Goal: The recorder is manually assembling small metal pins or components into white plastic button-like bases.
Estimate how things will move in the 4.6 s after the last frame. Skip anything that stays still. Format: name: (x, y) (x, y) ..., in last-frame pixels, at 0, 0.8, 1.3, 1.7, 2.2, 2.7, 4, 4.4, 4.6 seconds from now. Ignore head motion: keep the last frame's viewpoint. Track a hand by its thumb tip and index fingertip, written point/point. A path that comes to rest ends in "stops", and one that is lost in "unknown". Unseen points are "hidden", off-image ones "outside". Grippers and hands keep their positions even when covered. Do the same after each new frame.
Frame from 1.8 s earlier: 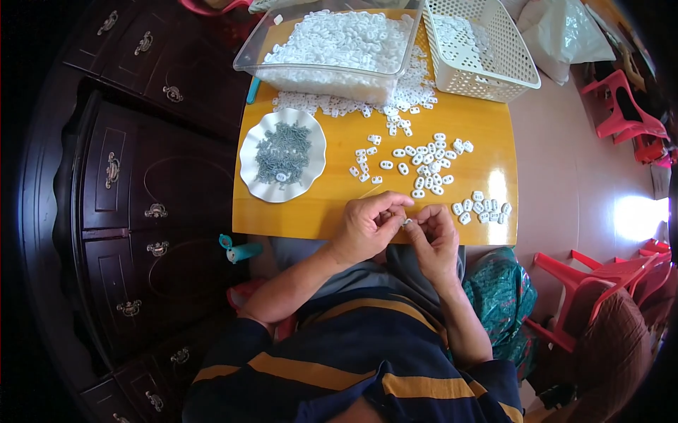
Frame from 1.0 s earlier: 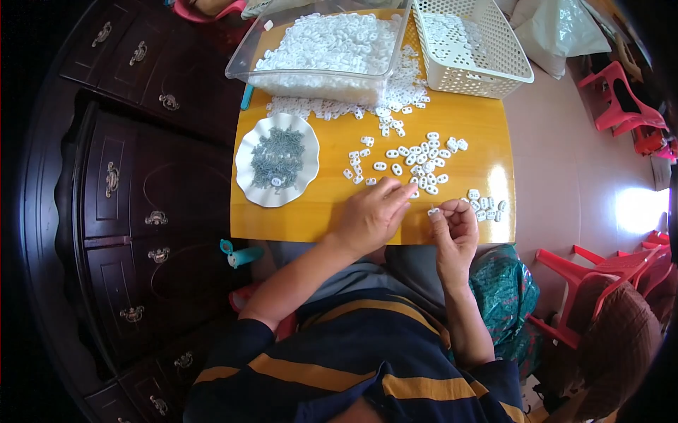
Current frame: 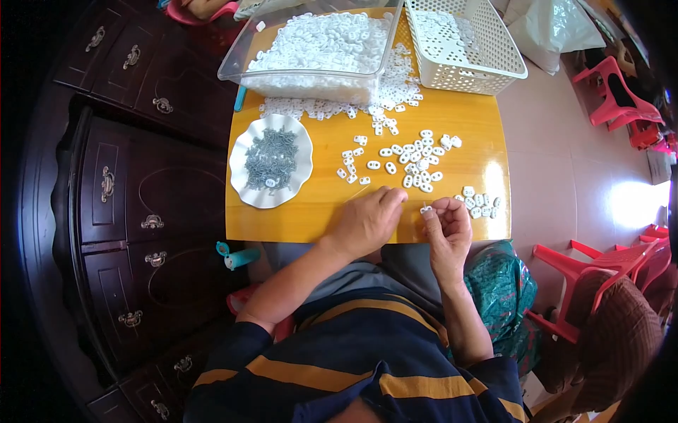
white oval plastic shell: (405, 198) (391, 201) (393, 207) (396, 213) (399, 215) (405, 219) (408, 224) (420, 220) (443, 212)
small white plastic insert: (426, 209) (412, 214) (404, 220) (404, 221) (406, 221) (405, 223) hidden hidden hidden
left hand: (398, 207)/(399, 201) (392, 206)/(396, 196) (387, 213)/(396, 200) (388, 217)/(399, 205) (394, 220)/(402, 207) (400, 225)/(410, 211) (411, 234)/(411, 215) (410, 222)/(410, 206) (396, 193)/(396, 183)
right hand: (427, 212)/(435, 204) (414, 218)/(421, 213) (407, 223)/(413, 217) (407, 222)/(413, 217) (408, 222)/(414, 217) (409, 223)/(416, 216) (418, 220)/(422, 219) (432, 215)/(436, 215) (451, 207)/(456, 208)

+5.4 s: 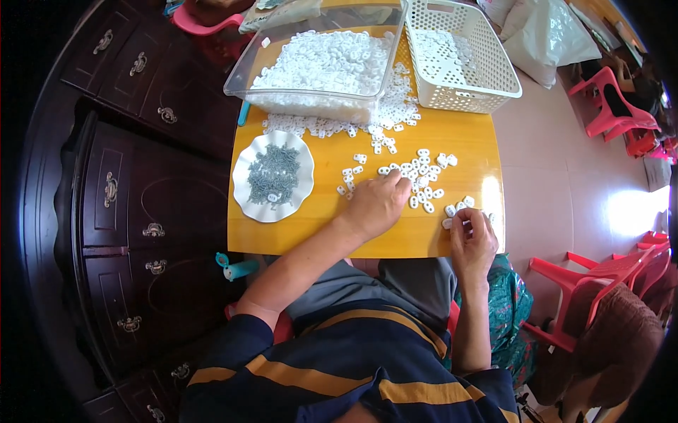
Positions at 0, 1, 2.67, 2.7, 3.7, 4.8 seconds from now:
small white plastic insert: (365, 197) (365, 197) (365, 197) (365, 197) (354, 195) (403, 235)
left hand: (406, 193)/(401, 193) (401, 244)/(399, 240) (391, 243)/(387, 242) (391, 243)/(386, 242) (359, 241)/(359, 244) (392, 224)/(391, 225)
right hand: (457, 219)/(464, 218) (409, 241)/(405, 247) (429, 217)/(432, 218) (430, 216)/(432, 217) (365, 198)/(371, 197) (407, 238)/(408, 234)

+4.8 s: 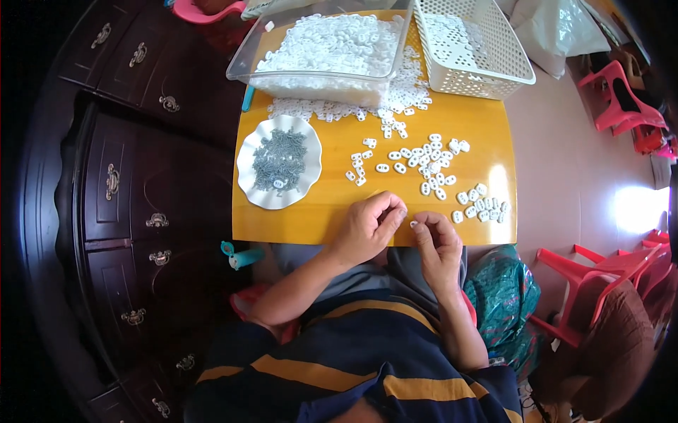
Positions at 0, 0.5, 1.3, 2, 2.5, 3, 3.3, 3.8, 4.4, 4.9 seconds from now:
white oval plastic shell: (399, 167) (399, 167) (399, 167) (400, 168) (403, 177) (406, 201) (403, 202) (407, 208) (416, 217) (417, 222)
left hand: (402, 211)/(401, 212) (407, 218)/(404, 219) (410, 221)/(407, 222) (396, 173)/(400, 163) (403, 176)/(397, 171) (403, 204)/(405, 197) (403, 206)/(406, 198) (406, 206)/(411, 201) (410, 216)/(418, 210) (415, 227)/(423, 217)
right hand: (418, 226)/(419, 221) (417, 228)/(422, 219) (414, 228)/(424, 223) stops

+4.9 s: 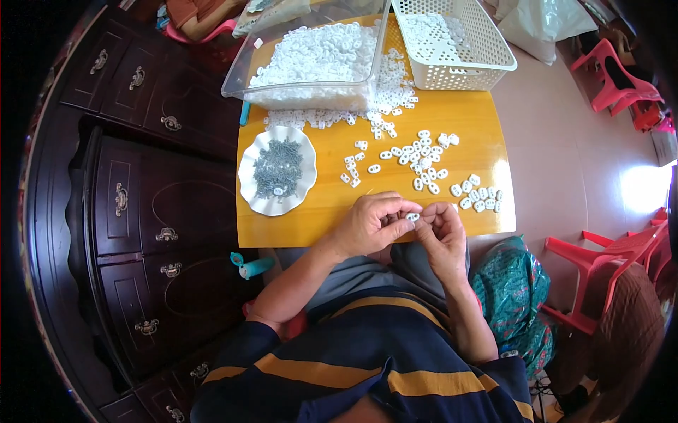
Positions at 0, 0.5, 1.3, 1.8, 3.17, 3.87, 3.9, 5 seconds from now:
white oval plastic shell: (412, 217) (406, 218) (406, 220) (416, 222) (421, 221) (469, 217) (469, 216) (468, 210)
left hand: (411, 222)/(417, 212) (407, 227)/(414, 212) (409, 231)/(416, 211) (419, 235)/(420, 214) (418, 233)/(420, 213) (422, 211)/(425, 193) (422, 211)/(426, 193) (400, 248)/(399, 244)
right hand: (417, 222)/(424, 214) (414, 222)/(418, 215) (416, 218)/(415, 216) (428, 218)/(429, 214) (432, 217)/(435, 218) (475, 214)/(482, 215) (475, 213)/(481, 214) (362, 186)/(369, 180)

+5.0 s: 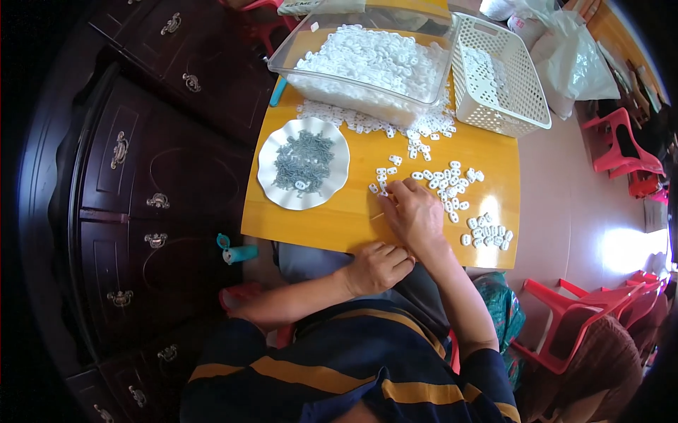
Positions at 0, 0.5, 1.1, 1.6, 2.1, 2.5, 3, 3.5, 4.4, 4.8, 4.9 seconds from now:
white oval plastic shell: (441, 207) (441, 207) (441, 207) (441, 207) (441, 207) (441, 207) (441, 207) (440, 207) (430, 207) (427, 214) (426, 216)
small white plastic insert: (383, 194) (383, 191) (406, 216) (425, 239) (429, 239) (427, 240) (426, 242) (458, 236) (456, 237) (455, 237) (450, 239)
left hand: (408, 265)/(408, 261) (411, 263)/(411, 258) (376, 228)/(377, 226) (407, 235)/(410, 231) (410, 235)/(412, 224) (413, 235)/(415, 225) (417, 238)/(421, 228) (431, 211)/(438, 205) (430, 212)/(425, 204) (425, 219)/(426, 213) (422, 222)/(426, 216)
right hand: (385, 199)/(392, 194) (378, 191)/(390, 191) (403, 201)/(410, 199) (427, 242)/(429, 239) (426, 242)/(430, 237) (424, 242)/(430, 239) (424, 242)/(431, 241) (455, 236)/(462, 237) (452, 237)/(460, 236) (451, 238)/(458, 238) (447, 239)/(454, 239)

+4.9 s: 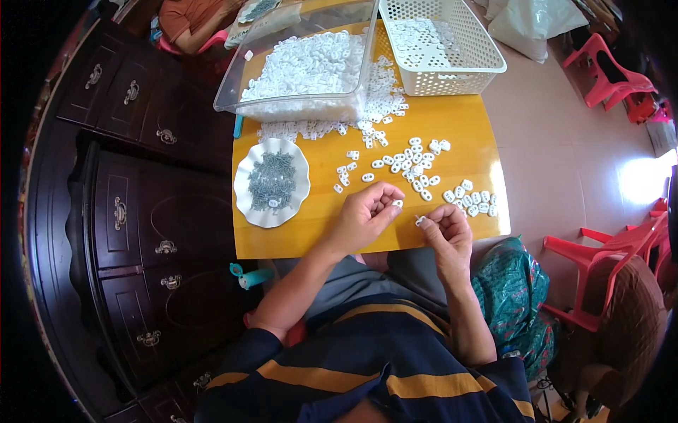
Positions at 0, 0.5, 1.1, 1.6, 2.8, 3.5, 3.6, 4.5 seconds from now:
white oval plastic shell: (397, 203) (402, 216) (404, 219) (408, 224) stops
left hand: (397, 209)/(399, 202) (399, 225)/(405, 210) (401, 226)/(407, 213) (406, 231)/(413, 218) (415, 235)/(416, 216) stops

